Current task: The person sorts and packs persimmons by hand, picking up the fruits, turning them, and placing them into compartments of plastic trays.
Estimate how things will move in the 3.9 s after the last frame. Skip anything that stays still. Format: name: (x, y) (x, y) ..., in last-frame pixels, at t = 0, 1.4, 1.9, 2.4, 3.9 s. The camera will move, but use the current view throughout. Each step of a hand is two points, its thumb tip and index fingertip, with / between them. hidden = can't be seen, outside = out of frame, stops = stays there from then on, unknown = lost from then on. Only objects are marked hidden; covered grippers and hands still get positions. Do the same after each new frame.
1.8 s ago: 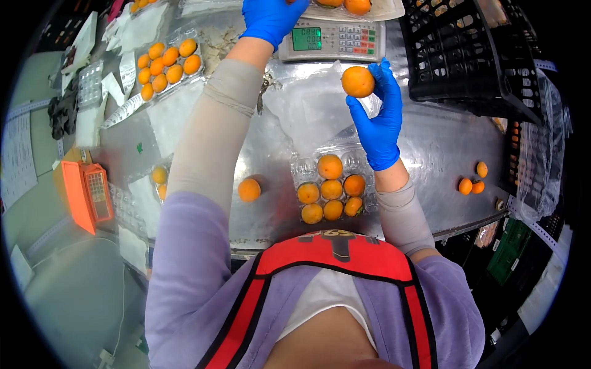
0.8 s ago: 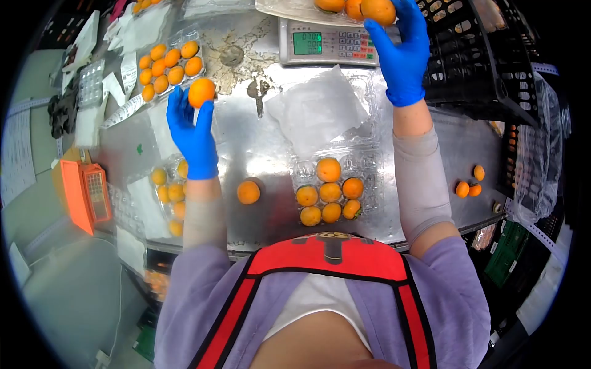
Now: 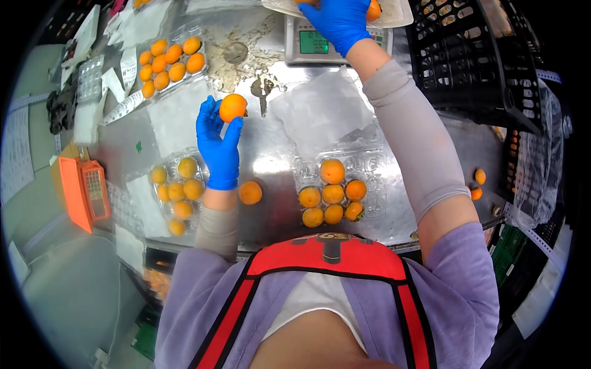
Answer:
orange persimmon: (233, 108) (243, 110) (247, 111) hidden (291, 125)
left hand: (236, 121)/(211, 101) (248, 122)/(222, 102) (251, 123)/(225, 102) unknown
right hand: (303, 2)/outside outside outside unknown

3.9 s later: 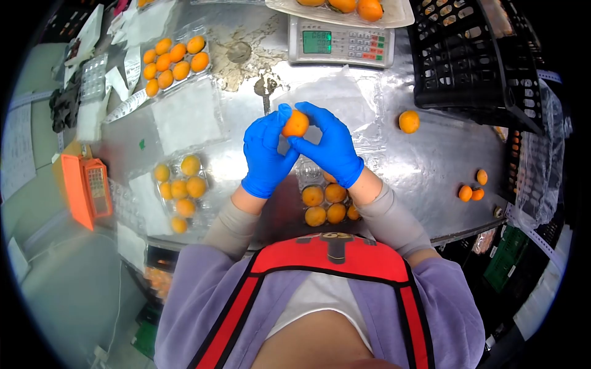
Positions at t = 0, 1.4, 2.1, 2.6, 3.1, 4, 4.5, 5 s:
orange persimmon: (295, 124) hidden hidden outside outside hidden hidden hidden
left hand: (300, 141)/(287, 110) (297, 151)/(280, 114) (297, 152)/(282, 114) (301, 157)/(294, 126) (303, 167)/(303, 143) (283, 161)/(282, 138) (315, 194)/(319, 177) (334, 199)/(339, 181)
right hand: (294, 137)/(303, 104) (340, 10)/outside (356, 110)/(356, 94) (362, 129)/(363, 117) (385, 123)/(391, 111) (395, 143)/(406, 127) (384, 182)/(392, 166) (380, 196)/(391, 180)

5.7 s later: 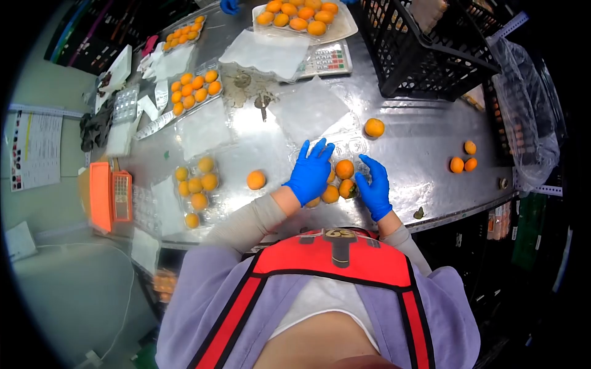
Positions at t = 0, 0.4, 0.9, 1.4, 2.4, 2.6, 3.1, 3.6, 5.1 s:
yellow-orange persimmon: (330, 173) (337, 156) (340, 156) (344, 151) (332, 153) (334, 152) (336, 152) (334, 150) (236, 54)
left hand: (324, 176)/(323, 169) (330, 172)/(329, 145) (333, 166)/(334, 136) (315, 144)/(317, 125) (330, 174)/(318, 117) (331, 178)/(315, 115) (323, 160)/(323, 115) (326, 167)/(319, 114) (226, 55)/(233, 54)
right hand: (359, 176)/(363, 157) (364, 164)/(361, 148) (352, 163)/(339, 136) (344, 171)/(361, 126) (343, 167)/(350, 123) (341, 165)/(348, 121) (334, 170)/(361, 123) (339, 166)/(355, 122) (407, 158)/(408, 152)

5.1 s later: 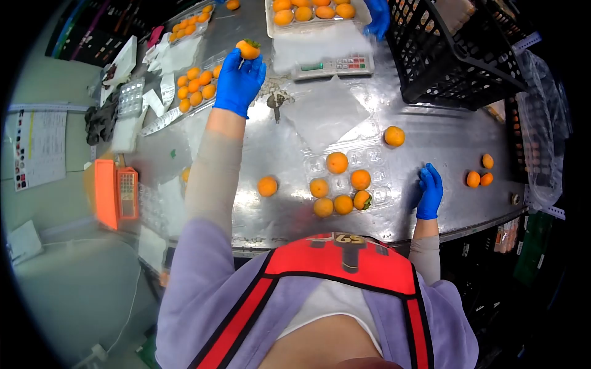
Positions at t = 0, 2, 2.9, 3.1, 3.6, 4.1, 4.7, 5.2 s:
yellow-orange persimmon: (248, 50) (246, 60) (334, 155) (349, 162) (359, 159) stops
large orange persimmon: (337, 162) (337, 162) (337, 162) (338, 162) (339, 163) (340, 163) (341, 162) (357, 167)
left hand: (235, 51)/(244, 49) (234, 60)/(241, 59) (330, 161)/(327, 136) (348, 172)/(355, 143) (355, 165)/(370, 141) (348, 173)/(354, 142) (344, 177)/(343, 147) (357, 191)/(358, 142)
right hand: (425, 171)/(426, 163) (425, 172)/(427, 165) (424, 172)/(425, 165) (414, 175)/(417, 166) (405, 178)/(407, 166) (402, 150)/(410, 135) (391, 157)/(398, 140) (363, 184)/(369, 140)

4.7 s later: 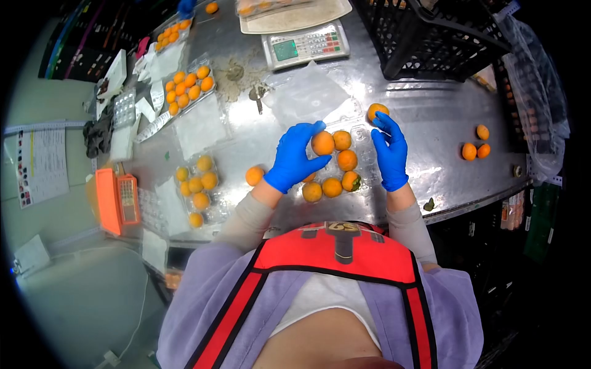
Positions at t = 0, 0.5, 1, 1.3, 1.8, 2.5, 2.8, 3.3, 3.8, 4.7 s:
large orange persimmon: (322, 143) (332, 143) (333, 140) (331, 141) (329, 142) (334, 144) (335, 140) (301, 148) (327, 164) (326, 168)
left hand: (326, 158)/(322, 127) (334, 166)/(326, 115) (314, 143)/(326, 124) (323, 149)/(326, 117) (332, 166)/(310, 103) (333, 168)/(319, 110) (336, 164)/(322, 110) (304, 157)/(301, 126) (325, 173)/(335, 141) (323, 172)/(326, 143)
right hand: (373, 133)/(379, 116) (337, 157)/(340, 113) (330, 160)/(348, 110) (329, 163)/(349, 113) (343, 157)/(358, 103) (340, 158)/(354, 106) (355, 136)/(357, 102) (358, 152)/(357, 133) (361, 151)/(359, 132) (349, 166)/(352, 144)

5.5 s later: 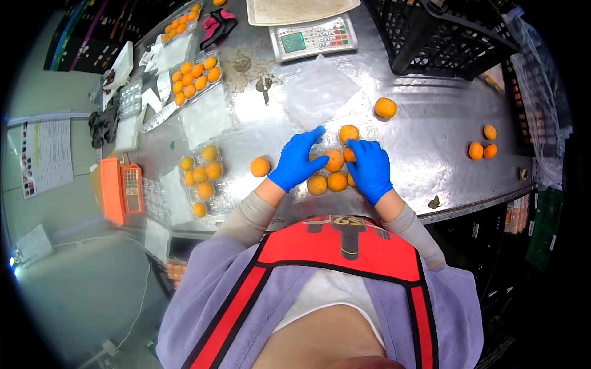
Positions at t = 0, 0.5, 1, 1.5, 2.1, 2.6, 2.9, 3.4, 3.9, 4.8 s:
deep orange persimmon: (351, 154) (351, 130) (341, 126) (343, 131) (332, 122) (329, 119) (336, 121) (335, 121) (336, 123) (327, 131)
left hand: (325, 160)/(322, 130) (343, 146)/(345, 119) (337, 140)/(330, 102) (321, 125)/(350, 122) (328, 125)/(324, 101) (313, 110)/(339, 114) (316, 110)/(346, 116) (330, 129)/(327, 104) (316, 117)/(327, 107) (335, 148)/(329, 109)
right hand: (350, 163)/(350, 145) (347, 145)/(367, 119) (367, 148)/(393, 113) (346, 151)/(367, 112) (335, 141)/(354, 93) (332, 140)/(361, 95) (338, 137)/(355, 106) (343, 138)/(348, 107) (341, 140)/(349, 107) (360, 128)/(374, 93)

